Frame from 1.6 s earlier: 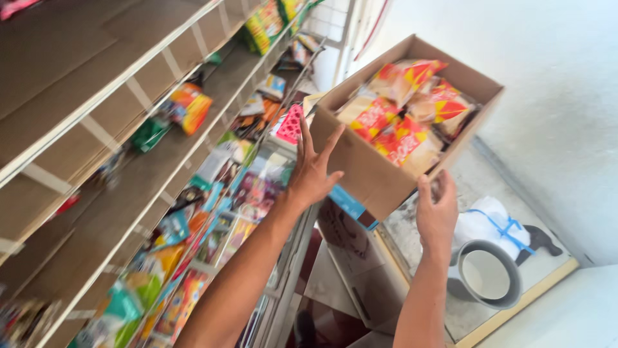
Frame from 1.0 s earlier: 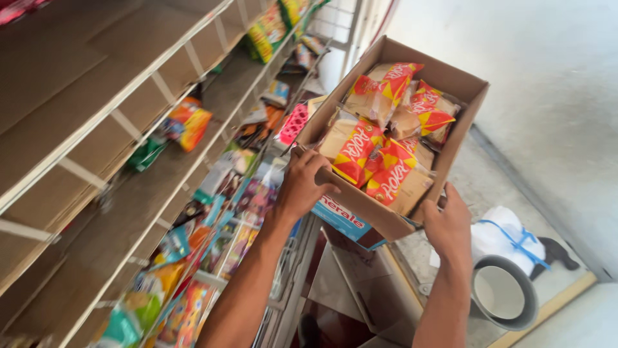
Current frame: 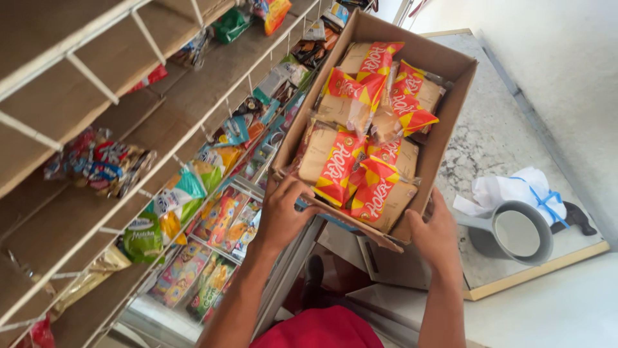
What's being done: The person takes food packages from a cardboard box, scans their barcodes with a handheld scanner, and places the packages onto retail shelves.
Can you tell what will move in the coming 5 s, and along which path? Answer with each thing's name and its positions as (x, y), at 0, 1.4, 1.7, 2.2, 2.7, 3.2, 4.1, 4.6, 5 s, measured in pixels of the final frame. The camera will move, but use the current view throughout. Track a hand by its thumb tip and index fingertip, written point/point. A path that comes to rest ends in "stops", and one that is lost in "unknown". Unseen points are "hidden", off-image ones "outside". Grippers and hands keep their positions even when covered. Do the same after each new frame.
red-yellow Aoka bread package: (383, 196) (383, 196) (383, 196) (426, 160) (243, 283) outside outside outside outside
left hand: (323, 209)/(308, 194) (337, 191)/(323, 159) (353, 171)/(345, 150) (369, 217)/(350, 154) (246, 274)/(252, 262) outside outside outside outside
right hand: (411, 211)/(425, 181) (414, 182)/(435, 165) (411, 164)/(425, 149) (432, 144)/(437, 150) (266, 260)/(258, 239) outside outside outside outside

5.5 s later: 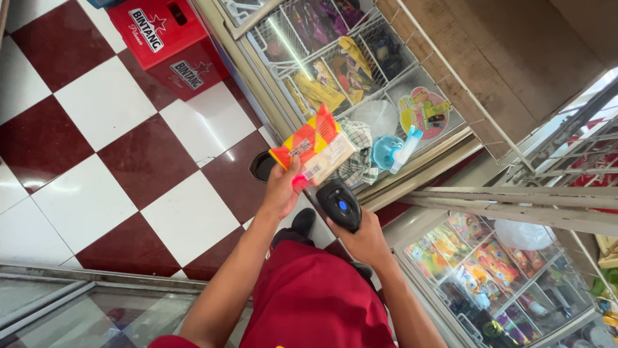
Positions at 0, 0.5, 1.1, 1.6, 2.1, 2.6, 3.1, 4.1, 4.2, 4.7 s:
red-yellow Aoka bread package: (314, 148) (327, 153) (366, 192) (407, 196) (579, 56) outside outside outside outside outside
black handheld barcode scanner: (339, 205) (345, 210) (416, 174) (459, 172) (560, 194) outside outside outside outside outside
left hand: (294, 157)/(304, 151) (299, 158)/(313, 153) (334, 228)/(366, 214) (373, 179)/(377, 127) (495, 50)/(490, 6) outside outside outside outside outside
right hand: (332, 220)/(338, 216) (338, 228)/(345, 220) (391, 192)/(408, 170) (431, 187)/(450, 168) (569, 204)/(572, 176) outside outside outside outside outside

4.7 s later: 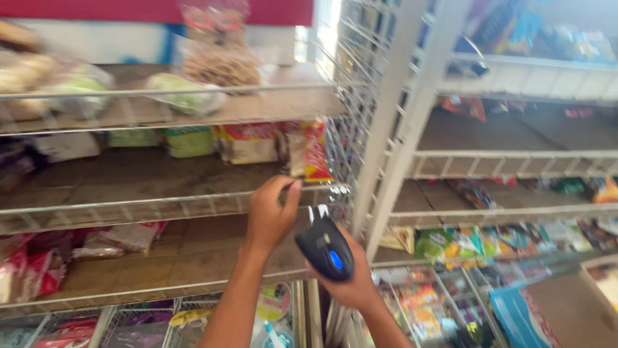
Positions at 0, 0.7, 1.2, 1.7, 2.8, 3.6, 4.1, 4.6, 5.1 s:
red-yellow Aoka bread package: hidden (596, 318) (596, 318) (611, 321) (458, 330) (326, 345) outside outside (213, 347)
black handheld barcode scanner: (325, 250) outside outside outside (505, 317) (378, 338) (310, 337) (314, 339) outside
left hand: (298, 185)/(295, 180) (500, 334)/(497, 333) (607, 314)/(608, 294) (617, 318)/(614, 286) (450, 322)/(447, 315) outside/(270, 334) outside outside outside/(214, 346)
right hand: (312, 261)/(322, 231) outside outside outside (478, 338)/(478, 309) outside/(347, 346) outside/(295, 344) outside outside

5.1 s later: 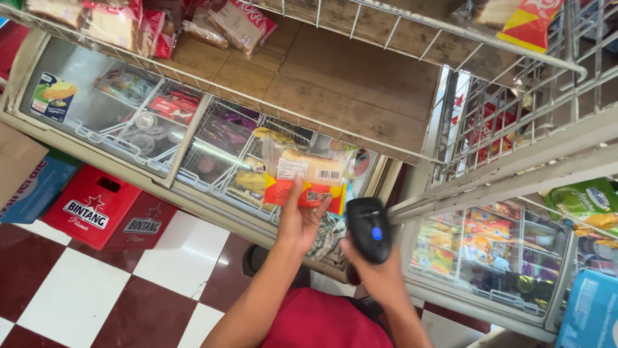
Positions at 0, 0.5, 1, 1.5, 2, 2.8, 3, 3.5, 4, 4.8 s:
red-yellow Aoka bread package: (306, 177) (306, 177) (347, 199) (432, 102) outside outside outside outside hidden hidden
black handheld barcode scanner: (368, 231) (355, 234) (421, 183) (534, 128) (580, 98) (564, 66) (546, 70) (583, 235) outside outside
left hand: (297, 182)/(306, 174) (302, 185)/(310, 171) (337, 208)/(343, 188) (387, 145)/(398, 113) outside (536, 26)/outside (525, 19)/outside (548, 175)/(556, 175) outside outside
right hand: (346, 243)/(352, 235) (330, 246)/(335, 240) (382, 207)/(404, 163) (469, 139)/(518, 97) (520, 94)/(559, 64) (508, 73)/(528, 60) (496, 80)/(531, 58) (523, 227)/(541, 200) outside outside

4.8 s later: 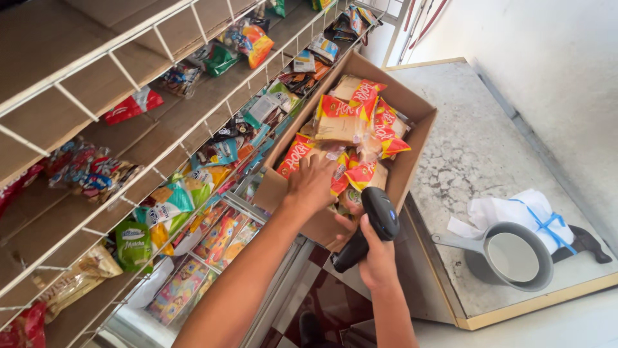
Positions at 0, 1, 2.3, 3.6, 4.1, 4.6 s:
red-yellow Aoka bread package: (304, 158) (340, 156) (258, 311) outside outside outside
red-yellow Aoka bread package: hidden hidden (203, 347) (171, 330) stops
black handheld barcode scanner: (377, 217) (375, 216) (268, 284) outside outside outside
left hand: (335, 196)/(333, 164) (317, 153)/(313, 148) outside/(179, 343) outside outside outside
right hand: (366, 218)/(361, 203) (362, 215)/(362, 200) (253, 308)/(257, 295) outside outside outside

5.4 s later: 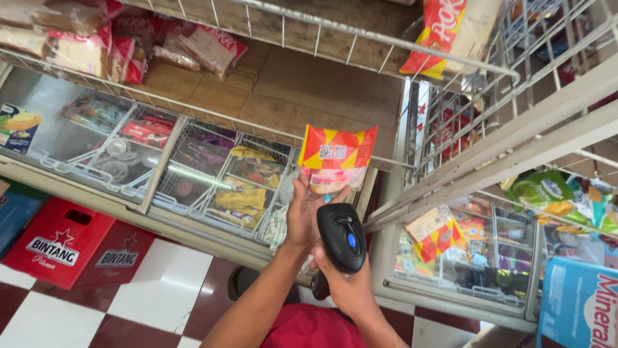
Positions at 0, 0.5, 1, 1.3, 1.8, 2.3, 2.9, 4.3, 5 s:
red-yellow Aoka bread package: (336, 159) (335, 163) (330, 200) (323, 204) (328, 262) (306, 248) (307, 230) (333, 212) outside
black handheld barcode scanner: (341, 238) (351, 230) (384, 196) (374, 200) (370, 254) (334, 245) (352, 220) (383, 222) (519, 142)
green-white checkered cloth: (277, 227) (277, 227) (277, 227) (284, 231) (296, 236) (275, 217) (262, 235) hidden (314, 230)
left hand: (291, 179)/(317, 158) (290, 185)/(317, 161) (302, 244)/(329, 220) (307, 215)/(306, 185) (299, 253)/(289, 218) (266, 233)/(258, 205) (252, 245)/(255, 229) (310, 213)/(306, 194) (464, 24)/outside
right hand: (317, 252)/(318, 247) (330, 240)/(326, 235) (349, 216)/(365, 179) (344, 223)/(360, 186) (348, 274)/(354, 252) (307, 259)/(315, 245) (324, 240)/(335, 210) (353, 233)/(368, 211) (469, 134)/(499, 119)

